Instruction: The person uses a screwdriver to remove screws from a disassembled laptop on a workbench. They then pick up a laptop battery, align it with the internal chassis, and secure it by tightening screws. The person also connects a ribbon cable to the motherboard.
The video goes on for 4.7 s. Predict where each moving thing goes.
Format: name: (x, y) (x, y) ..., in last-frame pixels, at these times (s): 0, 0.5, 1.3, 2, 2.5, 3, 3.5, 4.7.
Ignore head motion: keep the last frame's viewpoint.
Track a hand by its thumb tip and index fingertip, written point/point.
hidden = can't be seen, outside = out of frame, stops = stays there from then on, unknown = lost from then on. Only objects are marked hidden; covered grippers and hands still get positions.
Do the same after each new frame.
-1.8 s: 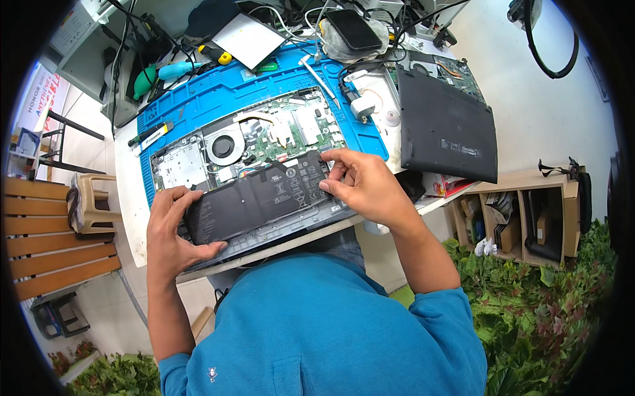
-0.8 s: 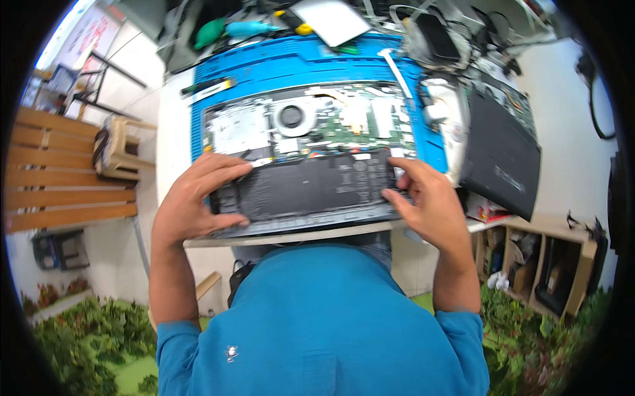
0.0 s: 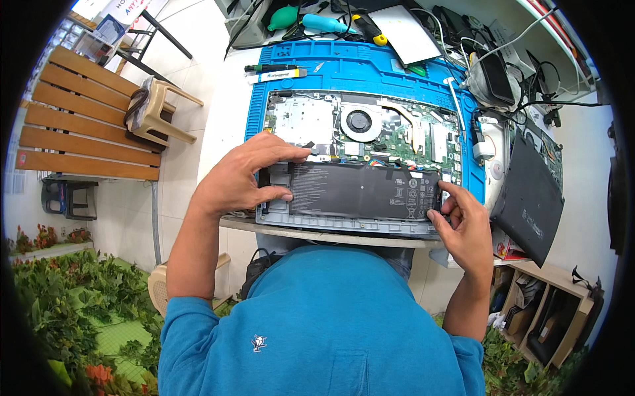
left hand: (290, 200)/(308, 152) (288, 204)/(285, 150) (289, 218)/(285, 172) (309, 224)/(312, 193) (343, 253)/(357, 200) (359, 195)/(366, 180) (387, 171)/(395, 162) (398, 195)/(415, 182)
right hand: (432, 217)/(441, 186) (430, 221)/(438, 179) (423, 231)/(424, 195) (361, 264)/(370, 212) (358, 260)/(363, 205) (363, 245)/(374, 198) (372, 231)/(380, 199) (393, 223)/(404, 203)

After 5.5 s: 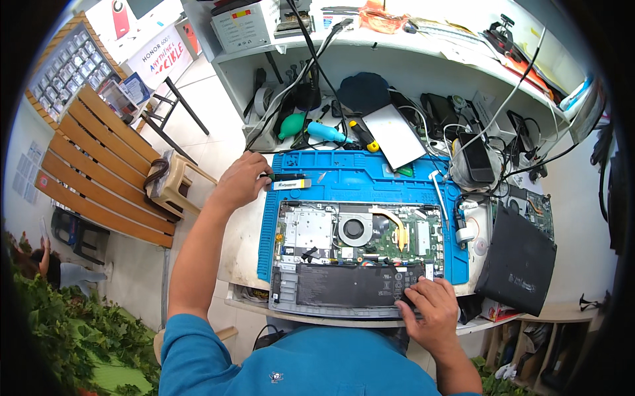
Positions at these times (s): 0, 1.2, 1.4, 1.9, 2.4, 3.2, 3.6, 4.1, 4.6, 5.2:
black and green precision screwdriver: (282, 177) (260, 159) (255, 157) (240, 154) (242, 157) (318, 162) (307, 178) (325, 315) (324, 316) (324, 308)
left hand: (265, 180)/(267, 173) (244, 142)/(243, 137) (240, 141)/(239, 137) (220, 141)/(221, 137) (227, 141)/(224, 137) (328, 167)/(316, 121) (327, 188)/(290, 126) (341, 330)/(290, 265) (341, 330)/(296, 278) (339, 319)/(295, 278)
right hand: (401, 306)/(409, 294) (358, 165)/(356, 167) (355, 165)/(353, 167) (353, 167)/(353, 165) (408, 181)/(409, 176) (437, 291)/(444, 287) (412, 304)/(421, 298) (365, 338)/(372, 329) (367, 333)/(373, 324) (369, 322)/(369, 311)

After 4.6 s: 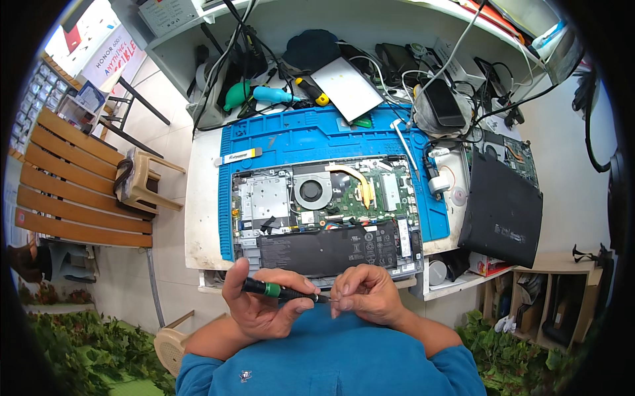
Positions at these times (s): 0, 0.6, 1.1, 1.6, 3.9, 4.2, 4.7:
black and green precision screwdriver: (285, 292) (284, 283) (277, 277) (290, 281) (380, 204) (382, 209) (389, 214)
tiny screw: (330, 300) (332, 290) (330, 281) (348, 281) hidden hidden hidden
left hand: (310, 305)/(239, 255) (306, 293)/(240, 255) (293, 285)/(214, 244) (312, 289)/(231, 251) (380, 218)/(389, 166) (379, 220)/(392, 170) (382, 225)/(406, 182)
right hand: (342, 304)/(347, 293) (342, 291)/(341, 279) (342, 284)/(342, 272) (358, 271)/(345, 279) (374, 277)/(369, 255) (366, 277)/(367, 255) (372, 276)/(369, 254)

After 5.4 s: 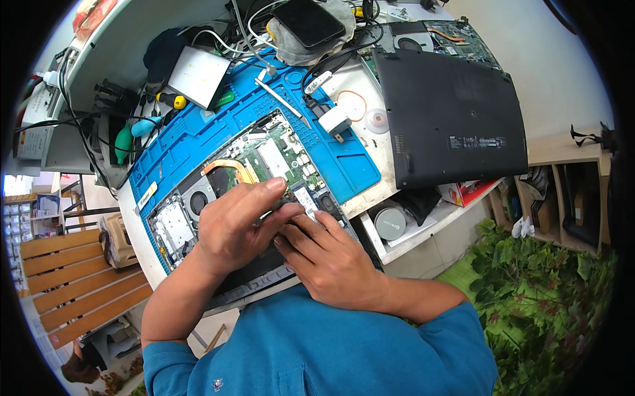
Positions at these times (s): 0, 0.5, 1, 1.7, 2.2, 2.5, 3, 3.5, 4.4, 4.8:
black and green precision screwdriver: (277, 206) hidden hidden hidden (119, 173) (135, 137) (129, 140) (127, 240) (165, 269) (166, 267)
left hand: (289, 209)/(277, 178) (276, 217)/(279, 205) (270, 220)/(288, 197) (279, 217)/(313, 191) (129, 167)/(118, 160) (149, 133)/(131, 124) (146, 133)/(128, 125) (124, 235)/(105, 222) (163, 265)/(143, 255) (165, 264)/(144, 253)
right hand: (302, 266)/(286, 239) (293, 263)/(284, 241) (294, 261)/(284, 241) (296, 263)/(286, 241) (309, 255)/(300, 241) (316, 254)/(311, 246) (315, 250)/(308, 243) (259, 297)/(233, 283) (250, 308)/(228, 288) (251, 308)/(228, 288)

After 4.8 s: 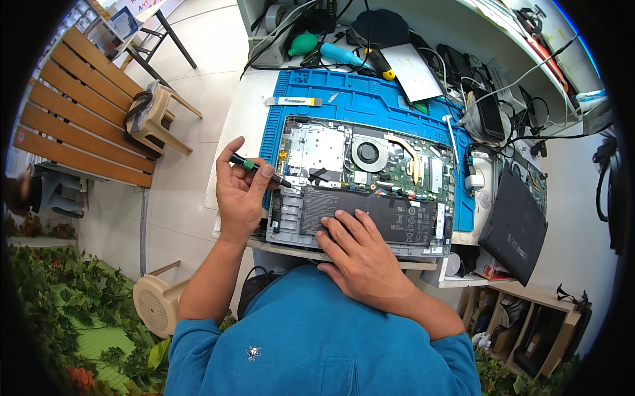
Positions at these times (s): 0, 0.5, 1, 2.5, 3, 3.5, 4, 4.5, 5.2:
black and green precision screwdriver: (261, 171) (260, 175) (295, 182) hidden (231, 156) (232, 223) (231, 219) (234, 220) (242, 224)
left hand: (269, 168)/(244, 140) (272, 176)/(242, 144) (298, 192)/(307, 174) (297, 179)/(319, 165) (244, 161)/(244, 142) (248, 225)/(247, 203) (251, 223)/(248, 201) (254, 222)/(250, 201) (259, 224)/(259, 203)
right hand: (323, 267)/(321, 236) (323, 267)/(321, 235) (322, 269)/(323, 236) (358, 273)/(362, 245) (429, 243)/(441, 225) (444, 242)/(442, 232) (442, 243)/(438, 234) (454, 227)/(454, 215) (451, 183)/(445, 160)

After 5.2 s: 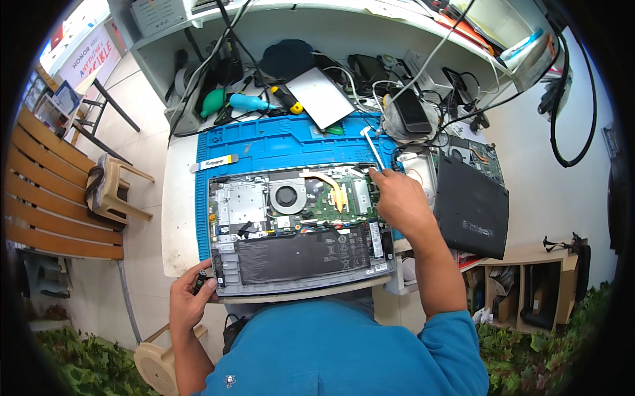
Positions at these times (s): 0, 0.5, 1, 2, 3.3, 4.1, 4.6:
black and green precision screwdriver: (200, 283) (201, 285) (202, 287) (202, 258) (193, 258) (193, 277) (192, 278)
left hand: (214, 281)/(211, 261) (220, 289)/(215, 260) (221, 291)/(216, 261) (213, 258)/(214, 253) (208, 256)/(207, 256) (206, 275)/(205, 274) (207, 276)/(206, 275)
right hand: (386, 194)/(375, 173) (394, 221)/(392, 207) (398, 230)/(396, 223) (402, 233)/(401, 229) (397, 247)/(396, 243) (396, 260)/(395, 258) (395, 261)/(395, 257)

